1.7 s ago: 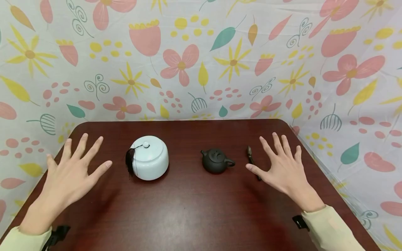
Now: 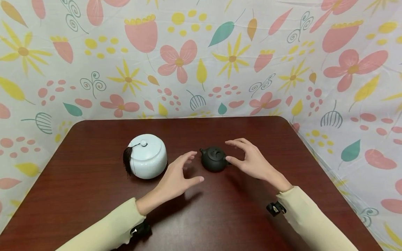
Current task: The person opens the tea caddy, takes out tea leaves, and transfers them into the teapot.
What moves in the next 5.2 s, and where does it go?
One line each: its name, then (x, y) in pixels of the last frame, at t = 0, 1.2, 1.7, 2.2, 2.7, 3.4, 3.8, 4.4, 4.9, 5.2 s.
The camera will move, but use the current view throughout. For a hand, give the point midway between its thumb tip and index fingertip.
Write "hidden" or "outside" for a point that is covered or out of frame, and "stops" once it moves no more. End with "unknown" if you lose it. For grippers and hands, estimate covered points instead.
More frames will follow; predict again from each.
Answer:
small dark clay teapot lid: (215, 153) (215, 153) (215, 153) (215, 153) (215, 154) (216, 154) (215, 154) (215, 153) (219, 153) (224, 158)
left hand: (207, 165) (216, 155) stops
right hand: (232, 151) (226, 152) (225, 152) (224, 152) (222, 152) (221, 153) (221, 153) (222, 151) (226, 151) (232, 156)

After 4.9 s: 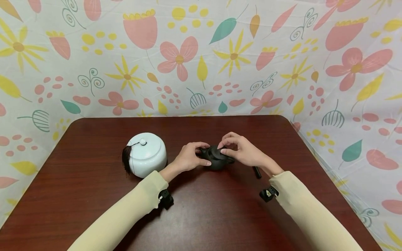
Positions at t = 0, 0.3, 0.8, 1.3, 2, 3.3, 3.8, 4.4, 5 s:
small dark clay teapot lid: (219, 153) (225, 158) (236, 170) (237, 178) (234, 186) stops
left hand: (217, 155) (217, 155) (217, 155) (217, 155) (217, 155) (217, 155) (216, 154) (214, 148) (203, 150)
right hand: (227, 151) (233, 156) (243, 169) (244, 177) (241, 186) (239, 185) (241, 180) (234, 169) (216, 161)

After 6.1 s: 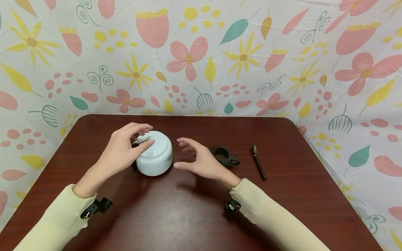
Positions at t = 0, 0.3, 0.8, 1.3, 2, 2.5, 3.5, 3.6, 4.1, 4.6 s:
right hand: (183, 152) (176, 150) (170, 149) (167, 148) (164, 147) stops

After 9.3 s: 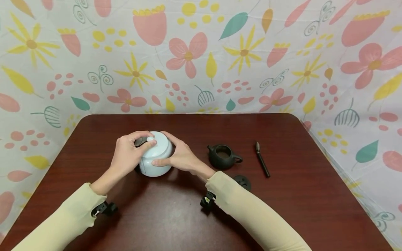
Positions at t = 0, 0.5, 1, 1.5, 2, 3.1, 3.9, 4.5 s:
left hand: (162, 139) (162, 142) (163, 142) (164, 145) (162, 149) (161, 153) (167, 151) (163, 146)

